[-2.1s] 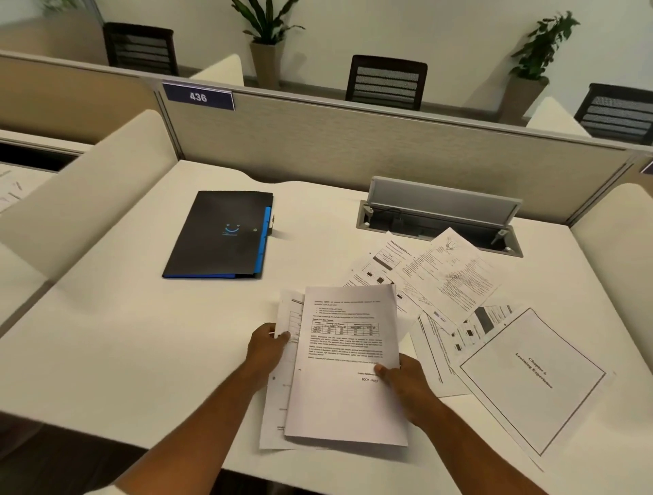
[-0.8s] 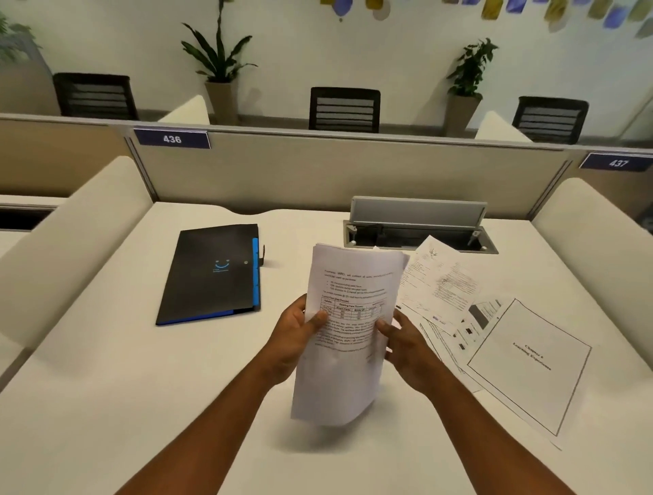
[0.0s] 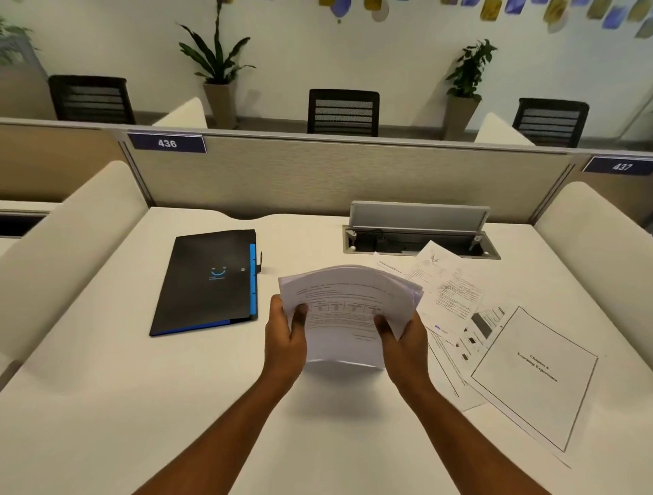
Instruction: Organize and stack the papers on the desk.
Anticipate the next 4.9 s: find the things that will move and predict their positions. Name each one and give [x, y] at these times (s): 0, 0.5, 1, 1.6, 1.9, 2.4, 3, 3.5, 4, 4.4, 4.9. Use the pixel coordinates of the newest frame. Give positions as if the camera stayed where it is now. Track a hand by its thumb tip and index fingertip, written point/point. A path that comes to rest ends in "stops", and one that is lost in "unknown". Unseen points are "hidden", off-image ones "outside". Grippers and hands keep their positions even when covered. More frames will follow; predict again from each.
paper stack with text and table: [347, 316] [346, 311] [351, 293] [332, 295] [328, 325] [317, 318] [342, 315] [327, 331] [307, 368] [300, 382] [299, 384]
left hand: [306, 302]/[298, 288] [309, 311]/[300, 301] [295, 319]/[286, 311] [271, 302]/[257, 293] [277, 345]/[258, 330] [269, 328]/[256, 322] [293, 307]/[277, 286] [290, 352]/[287, 331] [263, 369]/[264, 360] [262, 375]/[251, 375] [342, 328]/[328, 314]
right hand: [377, 317]/[391, 297] [370, 318]/[377, 307] [369, 320]/[379, 302] [377, 309]/[386, 295] [362, 351]/[373, 336] [369, 323]/[385, 327] [378, 307]/[380, 297] [359, 345]/[363, 328] [336, 372]/[345, 360] [334, 384]/[349, 380] [432, 343]/[433, 340]

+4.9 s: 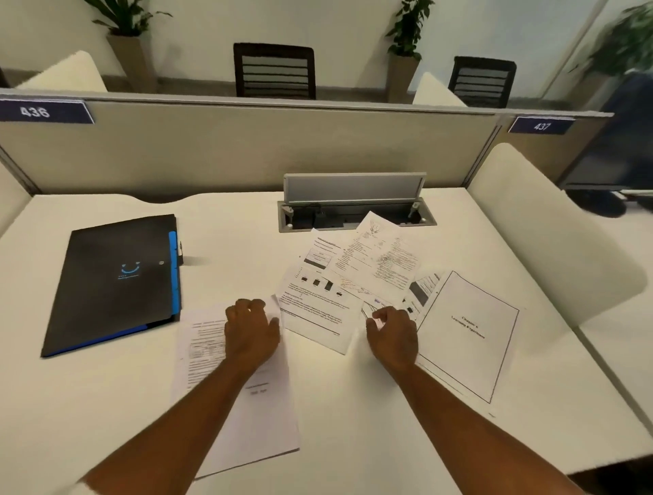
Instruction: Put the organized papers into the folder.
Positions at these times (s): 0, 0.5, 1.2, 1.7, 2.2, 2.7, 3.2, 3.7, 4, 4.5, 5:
printed sheet with bar chart: [320, 292] [334, 291] [335, 301] [316, 297] [289, 283] [334, 314] [332, 320] [321, 367] hidden hidden hidden
sheet with handwritten marks: [375, 261] [375, 261] [400, 279] [423, 274] [423, 274] [423, 274] [423, 274] [423, 274] [423, 274] [413, 266] [382, 242]
printed sheet with dark table and charts: [413, 301] [429, 311] [446, 304] [435, 303] [435, 305] [444, 315] [444, 273] [351, 306] [352, 313] [356, 310] [358, 314]
left hand: [276, 318]/[261, 304] [346, 325]/[329, 291] [355, 322]/[310, 301] [312, 298]/[296, 297] [273, 284]/[258, 281] [312, 335]/[300, 325] [306, 344]/[297, 330] [313, 321]/[304, 324] [319, 339]/[304, 321] [320, 324]/[310, 314] [329, 319]/[315, 299]
right hand: [370, 320]/[372, 317] [404, 326]/[408, 311] [402, 345]/[403, 318] [396, 347]/[413, 311] [389, 343]/[425, 313] [443, 341]/[450, 314] [444, 323]/[441, 297] [356, 362]/[335, 331] [361, 331]/[366, 302] [389, 311]/[400, 297] [368, 340]/[387, 305]

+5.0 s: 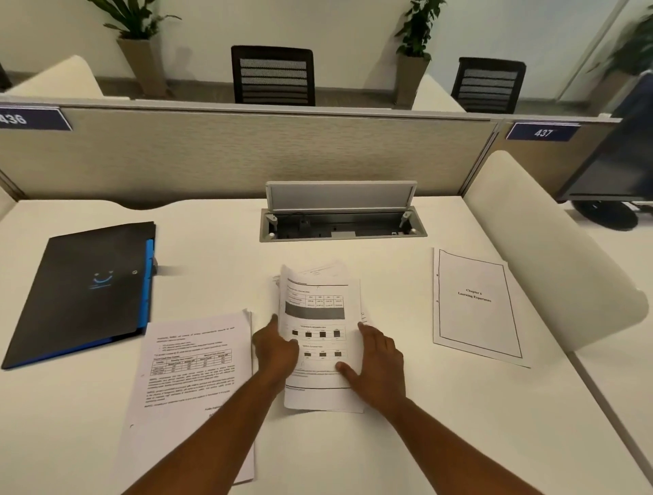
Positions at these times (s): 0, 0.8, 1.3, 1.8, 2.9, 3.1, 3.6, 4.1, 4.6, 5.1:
bordered chapter title papers: [475, 303] [470, 314] [397, 313] [311, 357] [304, 341] [298, 337] [295, 346] [307, 325] [232, 368] [237, 381]
left hand: [296, 339]/[285, 316] [284, 338]/[272, 338] [279, 347]/[276, 342] [303, 345]/[285, 341] [277, 289]/[267, 276] [276, 284]/[263, 272] [283, 306]/[266, 284] [270, 316]/[263, 319] [224, 307]/[208, 293] [255, 324]/[241, 307]
right hand: [338, 362]/[362, 324] [414, 344]/[427, 328] [396, 350]/[388, 323] [293, 399]/[294, 371] [354, 296]/[373, 280] [355, 294]/[380, 276] [348, 303]/[370, 284] [356, 314]/[369, 301] [364, 328]/[374, 313] [360, 343]/[374, 326]

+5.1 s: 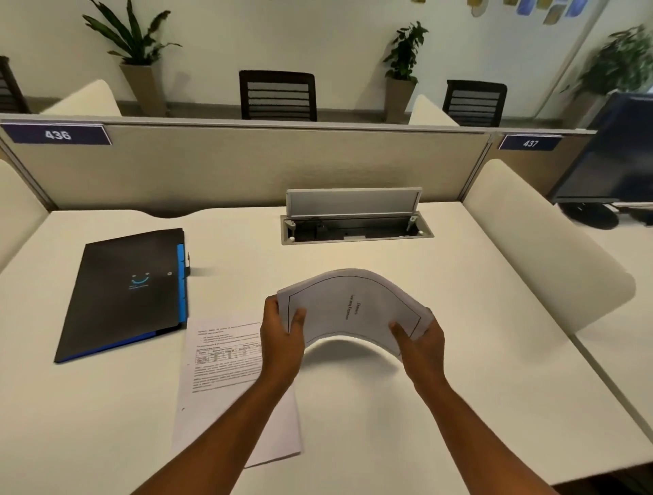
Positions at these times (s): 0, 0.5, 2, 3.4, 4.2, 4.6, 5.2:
bordered chapter title papers: [350, 306] [359, 302] [371, 281] [284, 349] [235, 387] [239, 387] [242, 391]
left hand: [302, 306]/[287, 293] [318, 312]/[295, 301] [324, 281]/[327, 270] [235, 347]/[227, 341] [189, 382]/[176, 389] [195, 381]/[184, 383] [204, 388]/[186, 375]
right hand: [392, 323]/[404, 308] [395, 311]/[404, 299] [401, 277]/[411, 266] [318, 344]/[315, 338] [271, 375]/[269, 373] [263, 368]/[293, 358] [265, 376]/[282, 362]

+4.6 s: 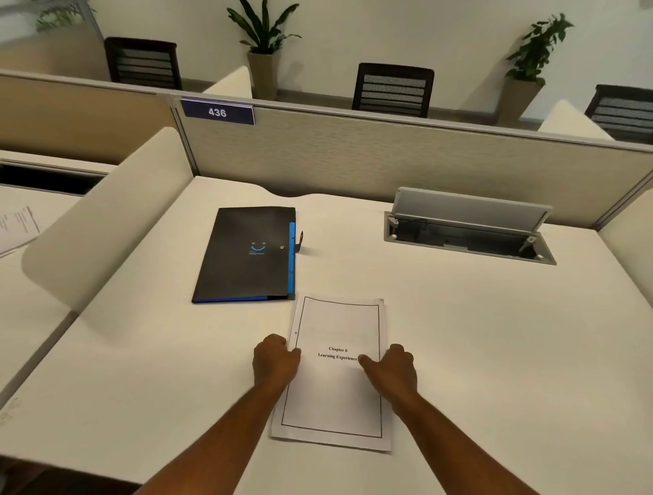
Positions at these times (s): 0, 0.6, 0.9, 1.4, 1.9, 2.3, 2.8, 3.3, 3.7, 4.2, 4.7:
bordered chapter title papers: [336, 367] [337, 372] [335, 372] [391, 340] [473, 307] [483, 317] [473, 313] [490, 298] [453, 303] [450, 319] [455, 326]
left hand: [299, 350]/[290, 349] [304, 358]/[290, 342] [306, 359]/[288, 344] [348, 317]/[348, 313] [430, 285]/[432, 277] [434, 295]/[438, 288] [432, 314]/[430, 307] [428, 313]/[413, 309] [386, 296]/[374, 286] [393, 317]/[374, 303] [400, 326]/[378, 307]
right hand: [360, 356]/[387, 355] [361, 365]/[376, 356] [363, 364]/[388, 348] [421, 335]/[429, 321] [504, 298]/[528, 285] [507, 313]/[538, 299] [501, 326]/[507, 312] [501, 329]/[509, 314] [529, 321]/[537, 302] [496, 337]/[513, 322] [503, 338]/[536, 315]

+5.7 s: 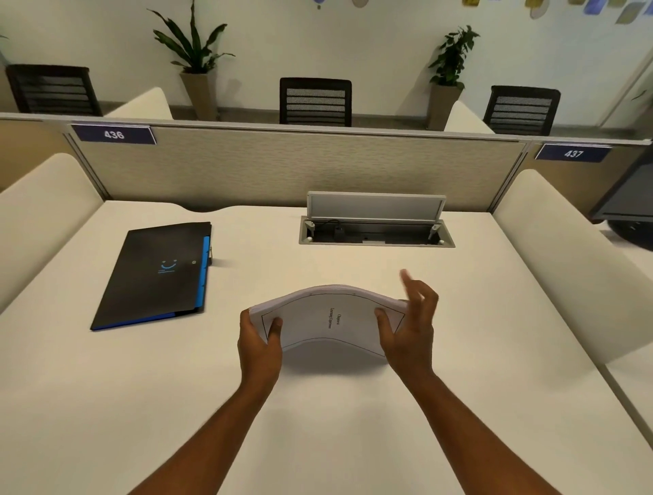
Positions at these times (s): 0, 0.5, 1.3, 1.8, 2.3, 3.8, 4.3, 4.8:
bordered chapter title papers: [332, 316] [340, 306] [336, 316] [335, 315] [339, 304] [336, 290] [360, 292] [349, 281]
left hand: [280, 318]/[260, 305] [284, 314]/[268, 302] [291, 322]/[270, 308] [291, 319]/[269, 304] [283, 310]/[270, 297] [291, 310]/[278, 302] [292, 303]/[279, 286] [299, 270]/[304, 272]
right hand: [378, 308]/[404, 272] [390, 313]/[399, 299] [382, 314]/[385, 279] [381, 314]/[383, 279] [379, 309]/[387, 302] [377, 315]/[389, 323] [386, 301]/[393, 291] [383, 280]/[388, 269]

